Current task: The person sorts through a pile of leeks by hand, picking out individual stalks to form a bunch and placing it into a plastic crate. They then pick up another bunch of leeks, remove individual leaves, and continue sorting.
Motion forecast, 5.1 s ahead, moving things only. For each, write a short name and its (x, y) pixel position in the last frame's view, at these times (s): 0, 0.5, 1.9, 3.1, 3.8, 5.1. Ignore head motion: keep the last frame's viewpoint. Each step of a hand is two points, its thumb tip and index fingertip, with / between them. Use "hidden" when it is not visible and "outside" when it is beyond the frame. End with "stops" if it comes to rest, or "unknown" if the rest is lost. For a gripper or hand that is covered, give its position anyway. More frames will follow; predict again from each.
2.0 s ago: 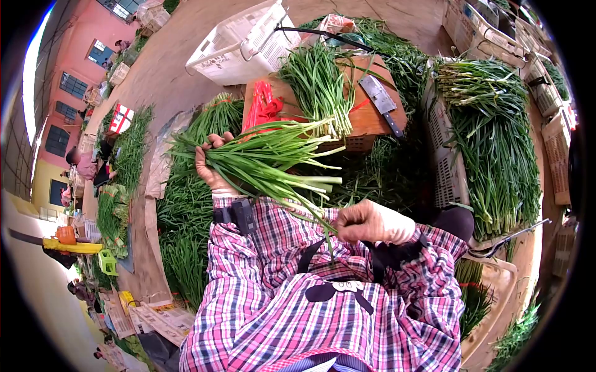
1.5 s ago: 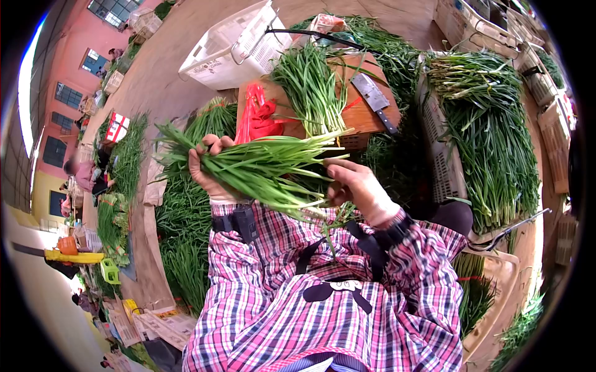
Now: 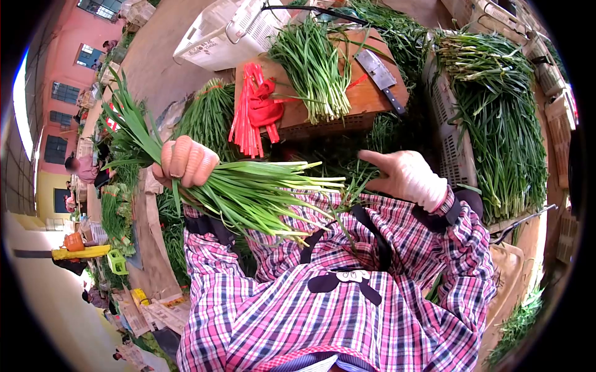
bunch of green leeks: (233, 190) (229, 196) (245, 206) (348, 204) (411, 128) (341, 152)
left hand: (149, 171)/(170, 177) (142, 189)/(158, 191) (145, 196)/(166, 198) (382, 215)/(403, 205) (349, 130)/(334, 74) (332, 135)/(368, 139)
right hand: (373, 189)/(365, 158) (363, 219)/(360, 214) (323, 195)/(312, 170) (429, 186)/(375, 159) (406, 143)/(394, 128) (361, 94)/(367, 92)

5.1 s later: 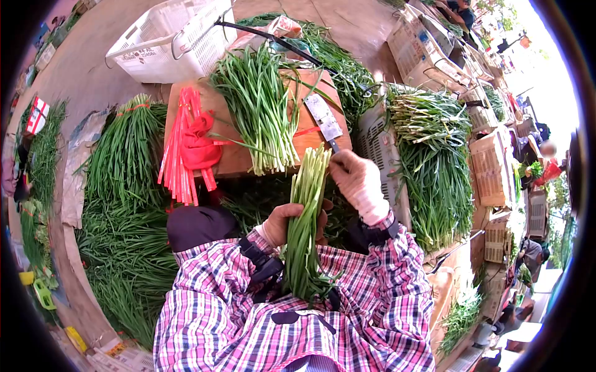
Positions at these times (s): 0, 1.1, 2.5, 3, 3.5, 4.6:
single leek leaf: hidden hidden (335, 212) (360, 214) hidden hidden
left hand: (299, 207)/(330, 207) (306, 197)/(318, 190) (287, 188)/(311, 180) (292, 189)/(307, 179) (312, 202)/(320, 189) (316, 202)/(321, 194)
right hand: (331, 164)/(337, 162) (321, 164)/(318, 163) (359, 198)/(352, 191) (408, 219)/(412, 210) (321, 167)/(319, 158) (319, 180)/(314, 167)

